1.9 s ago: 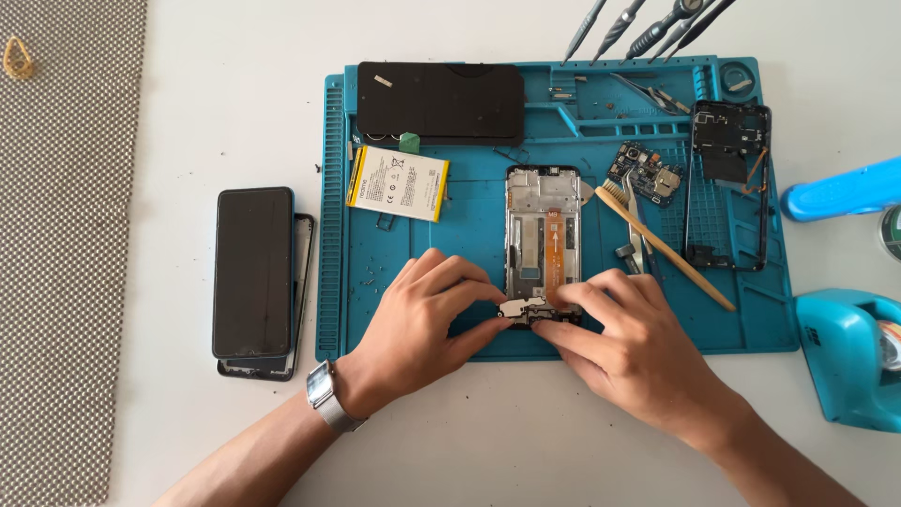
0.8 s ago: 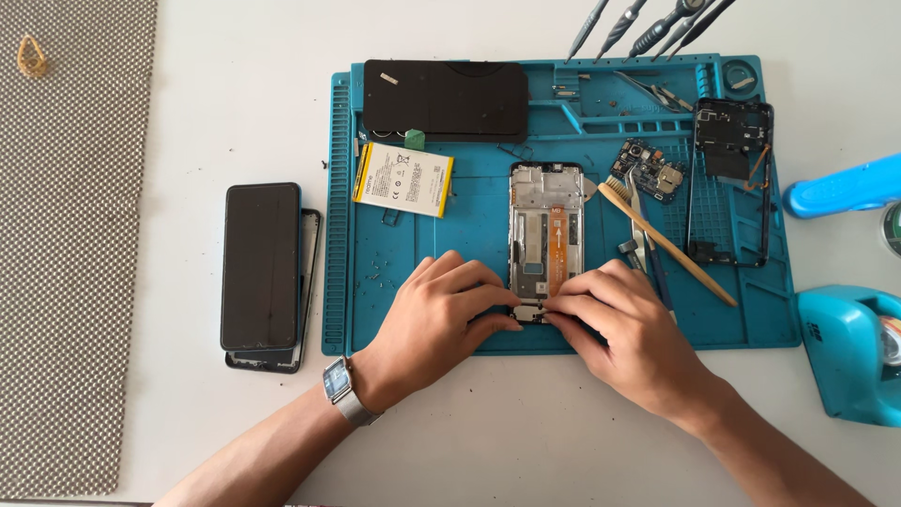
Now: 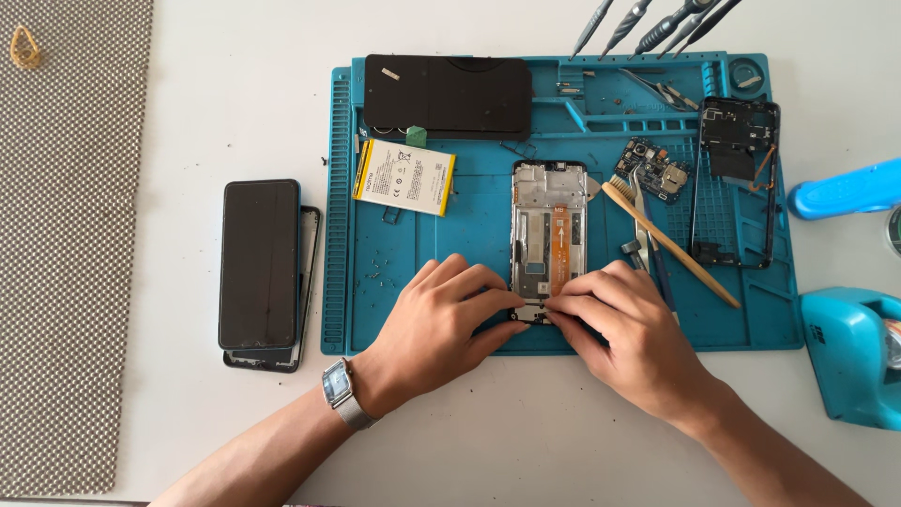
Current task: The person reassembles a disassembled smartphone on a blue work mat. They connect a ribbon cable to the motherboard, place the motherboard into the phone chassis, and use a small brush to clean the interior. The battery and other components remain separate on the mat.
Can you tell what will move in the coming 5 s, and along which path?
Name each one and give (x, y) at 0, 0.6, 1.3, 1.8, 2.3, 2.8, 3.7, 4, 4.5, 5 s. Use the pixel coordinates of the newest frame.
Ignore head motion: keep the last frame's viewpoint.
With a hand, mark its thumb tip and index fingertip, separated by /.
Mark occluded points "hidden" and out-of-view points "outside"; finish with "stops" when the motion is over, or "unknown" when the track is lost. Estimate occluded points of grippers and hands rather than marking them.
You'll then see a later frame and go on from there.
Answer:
small black and silver speaker module: (538, 313) (540, 311) (540, 314) (538, 312) (540, 317) (544, 315) (542, 328) stops
left hand: (521, 332)/(515, 306) (504, 335)/(529, 309) (498, 332)/(524, 312) (496, 341)/(513, 320) (505, 337)/(519, 312) (507, 338)/(536, 308) (536, 332)/(528, 325) (533, 332)/(525, 325) (531, 337)/(531, 327) (533, 340)/(533, 326)
right hand: (553, 323)/(550, 303) (557, 322)/(549, 301) (550, 347)/(538, 319) (546, 350)/(538, 313) (582, 365)/(585, 308) (578, 354)/(579, 333) (590, 324)/(581, 301) (576, 342)/(569, 321) (581, 351)/(563, 328) (590, 360)/(563, 318)

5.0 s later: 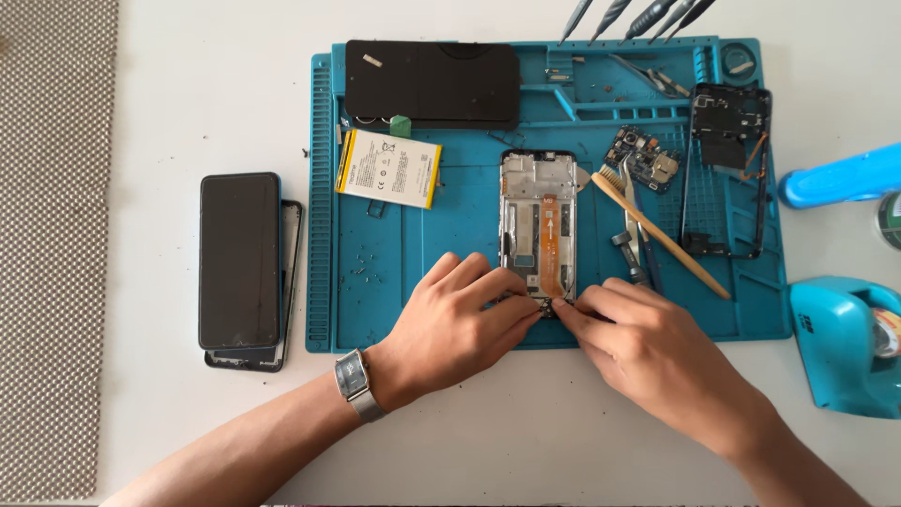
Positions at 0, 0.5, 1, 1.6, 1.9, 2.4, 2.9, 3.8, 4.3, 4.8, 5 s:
left hand: (529, 326)/(529, 312) (527, 330)/(531, 314) (528, 307)/(520, 300) (538, 335)/(546, 301) (535, 329)/(544, 301) (524, 330)/(546, 295) (528, 331)/(537, 310) (534, 329)/(533, 298) stops
right hand: (587, 345)/(559, 303) (581, 328)/(563, 300) (579, 337)/(565, 304) (577, 338)/(567, 301) (575, 334)/(563, 301) (580, 335)/(573, 319) (581, 344)/(563, 311) (575, 343)/(559, 302) (574, 345)/(557, 308) (575, 338)/(560, 303) (575, 336)/(558, 301)

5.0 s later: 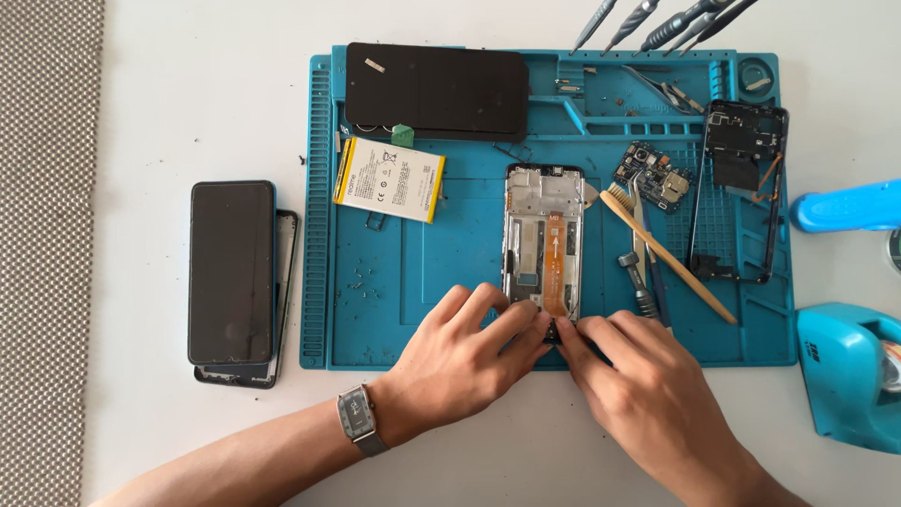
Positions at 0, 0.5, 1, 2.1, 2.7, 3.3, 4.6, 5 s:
left hand: (537, 350)/(537, 317) (538, 352)/(551, 311) (533, 354)/(521, 317) (513, 366)/(542, 347) (521, 351)/(535, 325) (522, 356)/(528, 322) (533, 339)/(525, 329) (532, 337)/(537, 327)
right hand: (578, 360)/(562, 323) (574, 363)/(565, 336) (562, 350)/(551, 314) (557, 371)/(562, 353) (568, 350)/(574, 335) (558, 357)/(551, 338) (574, 347)/(558, 316) (577, 349)/(554, 331)

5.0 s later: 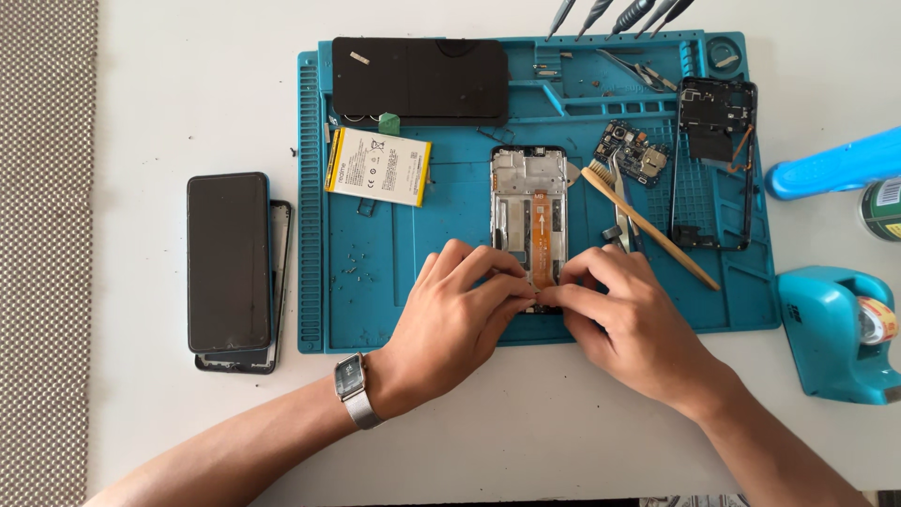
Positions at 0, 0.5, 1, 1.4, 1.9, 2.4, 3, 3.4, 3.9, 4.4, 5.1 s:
left hand: (521, 304)/(526, 294) (525, 301)/(527, 293) (502, 314)/(528, 300) (496, 332)/(516, 307) (515, 319)/(524, 305) (510, 329)/(511, 303) (524, 354)/(530, 310) (523, 354)/(526, 305) (521, 353)/(517, 299) (523, 349)/(518, 306) (517, 365)/(531, 315)
right hand: (566, 316)/(542, 299) (545, 317)/(540, 292) (557, 331)/(547, 309) (567, 331)/(548, 304) (569, 336)/(547, 311) (566, 336)/(545, 307) stops

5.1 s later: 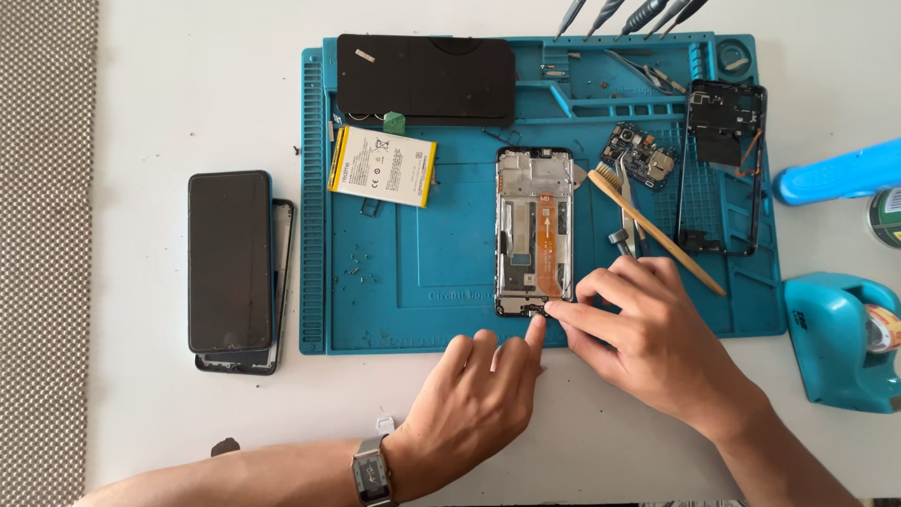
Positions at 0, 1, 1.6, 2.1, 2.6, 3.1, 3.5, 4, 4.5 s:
left hand: (521, 367)/(536, 317) (523, 362)/(532, 309) (524, 360)/(530, 311) (528, 362)/(529, 309) (526, 363)/(513, 323) (524, 368)/(519, 317) stops
right hand: (568, 334)/(550, 309) (568, 332)/(550, 310) (566, 337)/(540, 313) (574, 345)/(542, 307) (577, 352)/(542, 317) (565, 353)/(538, 311) (556, 354)/(542, 311) (556, 350)/(538, 308) (565, 356)/(541, 316)

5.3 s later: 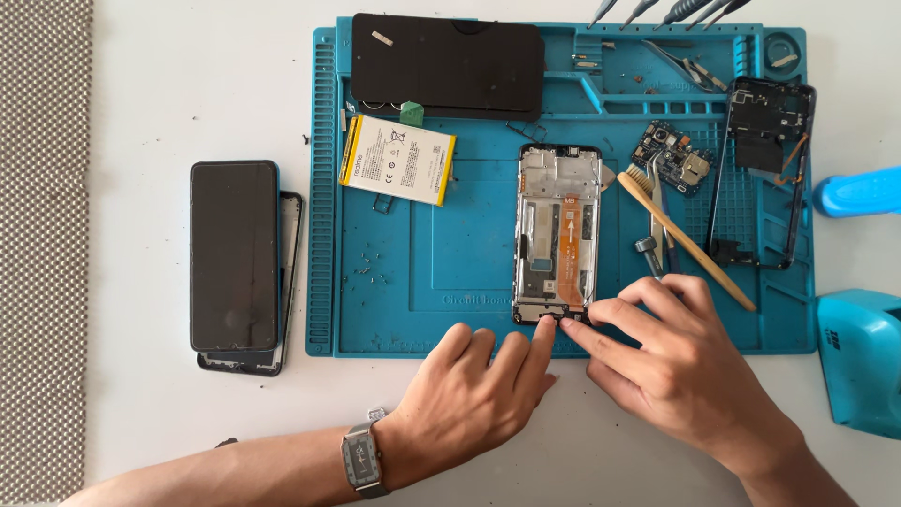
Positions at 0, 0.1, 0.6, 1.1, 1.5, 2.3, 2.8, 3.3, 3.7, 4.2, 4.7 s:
phone chassis with orange ribbon cable: (556, 234) (556, 234) (556, 234) (556, 234) (556, 234) (556, 234) (555, 234) (578, 265) (573, 277) (548, 266) (574, 241)
small black and silver speaker module: (541, 313) (541, 313) (541, 313) (541, 313) (541, 313) (541, 313) (542, 310) (563, 325) (555, 330) (515, 328) (523, 333)
left hand: (544, 379)/(543, 319) (544, 378)/(542, 319) (539, 376)/(545, 320) (542, 378)/(544, 327) (541, 377)/(544, 317) (546, 377)/(546, 305) (531, 347)/(499, 290) (547, 364)/(528, 331) (554, 392)/(573, 355) (545, 364)/(552, 360) (542, 367)/(553, 365)
right hand: (589, 365)/(565, 330) (590, 363)/(566, 331) (593, 366)/(577, 331) (591, 361)/(566, 320) (587, 362)/(566, 320) (601, 328)/(594, 289) (573, 329)/(563, 296) (605, 344)/(619, 310) (592, 371)/(631, 319) (557, 366)/(578, 338) (547, 382)/(545, 345)

